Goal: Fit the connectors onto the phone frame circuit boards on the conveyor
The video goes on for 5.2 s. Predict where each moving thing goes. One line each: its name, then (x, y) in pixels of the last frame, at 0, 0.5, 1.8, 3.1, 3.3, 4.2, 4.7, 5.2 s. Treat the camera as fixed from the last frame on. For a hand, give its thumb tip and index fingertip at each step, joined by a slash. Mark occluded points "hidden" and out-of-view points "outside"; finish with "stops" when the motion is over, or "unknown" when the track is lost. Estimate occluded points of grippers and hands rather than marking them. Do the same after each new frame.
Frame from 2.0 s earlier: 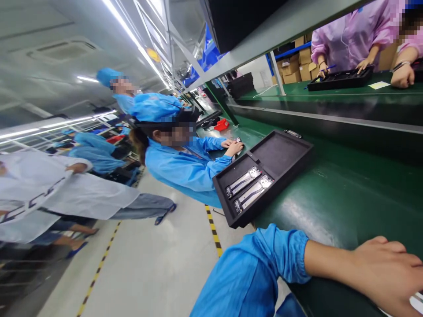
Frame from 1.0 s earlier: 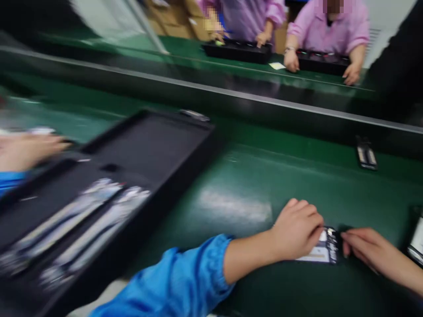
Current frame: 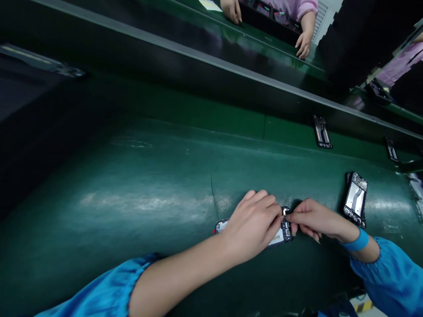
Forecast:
thin metal tweezers: hidden hidden hidden (310, 215) (302, 210) (301, 211) (299, 200) (293, 201)
left hand: (281, 214)/(276, 222) (280, 214)/(275, 224) (279, 209)/(277, 216) (280, 242)/(286, 215) (280, 240)/(285, 215) (280, 240)/(284, 215) (281, 240)/(282, 216) (281, 242)/(281, 219)
right hand: (283, 218)/(293, 234) (286, 218)/(293, 234) (286, 217)/(295, 234) (299, 213)/(304, 228) (295, 208)/(296, 220) (294, 209)/(293, 217) (290, 201)/(296, 219) (287, 213)/(293, 227)

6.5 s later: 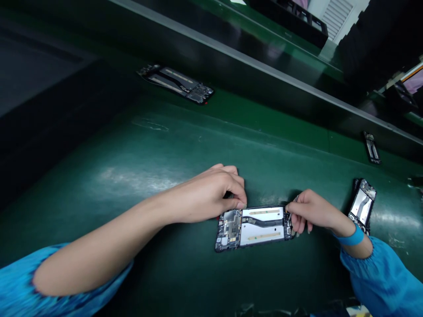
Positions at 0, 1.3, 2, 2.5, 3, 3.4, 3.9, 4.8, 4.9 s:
phone frame with circuit board: (254, 226) (260, 226) (276, 223) (279, 217) (338, 121) stops
phone frame with circuit board: (176, 84) (176, 84) (176, 84) (176, 84) (176, 84) (227, 96) (272, 159) (260, 230) (259, 229)
left hand: (245, 203)/(244, 212) (278, 204)/(277, 208) (292, 201)/(294, 210) (289, 187)/(293, 189) (216, 81)/(182, 67) (217, 84)/(194, 85) (255, 181)/(248, 174) (286, 209)/(284, 209) (285, 205)/(281, 211)
right hand: (289, 212)/(292, 227) (321, 187)/(309, 179) (301, 201)/(304, 214) (302, 187)/(307, 197) (318, 143)/(319, 138) (313, 145)/(310, 137) (283, 161)/(285, 163) (285, 231)/(298, 217) (285, 230)/(298, 217)

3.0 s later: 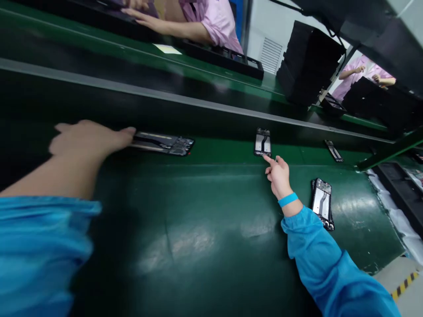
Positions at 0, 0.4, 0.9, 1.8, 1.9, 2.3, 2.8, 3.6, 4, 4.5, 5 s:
phone frame with circuit board: (161, 144) (164, 144) (220, 191) (233, 267) (232, 267) (235, 261) (234, 262) (233, 263) (233, 264) (228, 263) (232, 264)
left hand: (150, 129)/(105, 123) (152, 131)/(122, 139) (207, 218)/(203, 213) (251, 235)/(250, 235) (249, 231)/(247, 238) (247, 236)/(244, 245) (247, 237)/(245, 247) (246, 234)/(247, 243) (249, 231)/(249, 238) (244, 261)/(250, 241) (251, 281)/(258, 235)
right hand: (271, 159)/(274, 154) (266, 163)/(265, 156) (240, 187)/(245, 187) (258, 258)/(268, 237) (257, 257)/(268, 237) (261, 240)/(272, 252) (259, 239)/(268, 253) (260, 239)/(266, 250) (262, 238)/(268, 250) (263, 244)/(259, 252) (263, 226)/(265, 238)

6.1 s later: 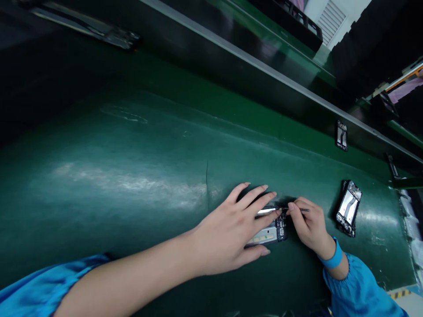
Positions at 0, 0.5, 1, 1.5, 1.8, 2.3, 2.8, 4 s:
phone frame with circuit board: (250, 229) (250, 227) (248, 230) (250, 230) (249, 231) (250, 230) (247, 231) (261, 221)
thin metal tweezers: (297, 209) (290, 202) (290, 201) (291, 201) (290, 201) (290, 200) (289, 202) (302, 203)
left hand: (271, 251)/(280, 215) (270, 248)/(275, 219) (244, 213)/(245, 215) (236, 207)/(234, 219) (239, 208)/(236, 217) (242, 204)/(240, 216) (273, 202)/(272, 208) (285, 203)/(291, 205)
right hand: (291, 204)/(289, 219) (280, 213)/(287, 231) (281, 213)/(286, 229) (278, 215)/(285, 231) (280, 214)/(285, 230) (279, 214)/(284, 230) (280, 212)/(284, 228) (293, 203)/(294, 216)

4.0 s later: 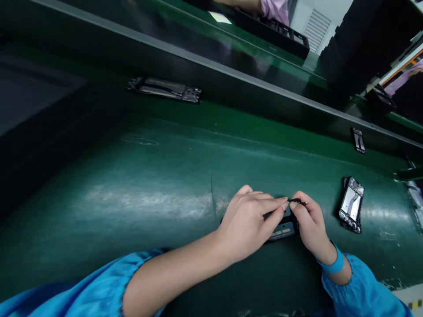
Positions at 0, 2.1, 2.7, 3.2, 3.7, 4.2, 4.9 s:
phone frame with circuit board: (266, 224) hidden hidden (319, 139) stops
phone frame with circuit board: (165, 89) hidden hidden (262, 235) (256, 231) stops

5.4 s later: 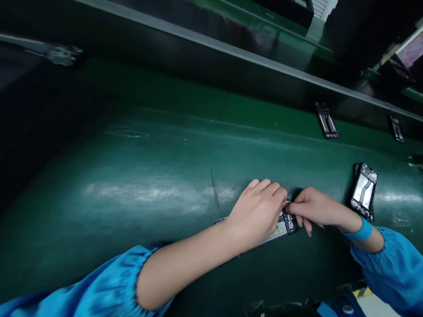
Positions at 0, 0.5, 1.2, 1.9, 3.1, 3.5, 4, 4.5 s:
thin metal tweezers: hidden hidden (303, 205) (303, 205) (296, 196) stops
left hand: (280, 201)/(278, 207) (279, 238)/(284, 216) (281, 242)/(287, 207) (281, 242)/(286, 207) (278, 242)/(282, 213) (279, 243)/(283, 214) (236, 210)/(240, 216) (244, 207)/(242, 216)
right hand: (287, 210)/(298, 226) (306, 213)/(293, 215) (295, 202)/(296, 214) (295, 203)/(291, 210) (286, 207)/(295, 223) stops

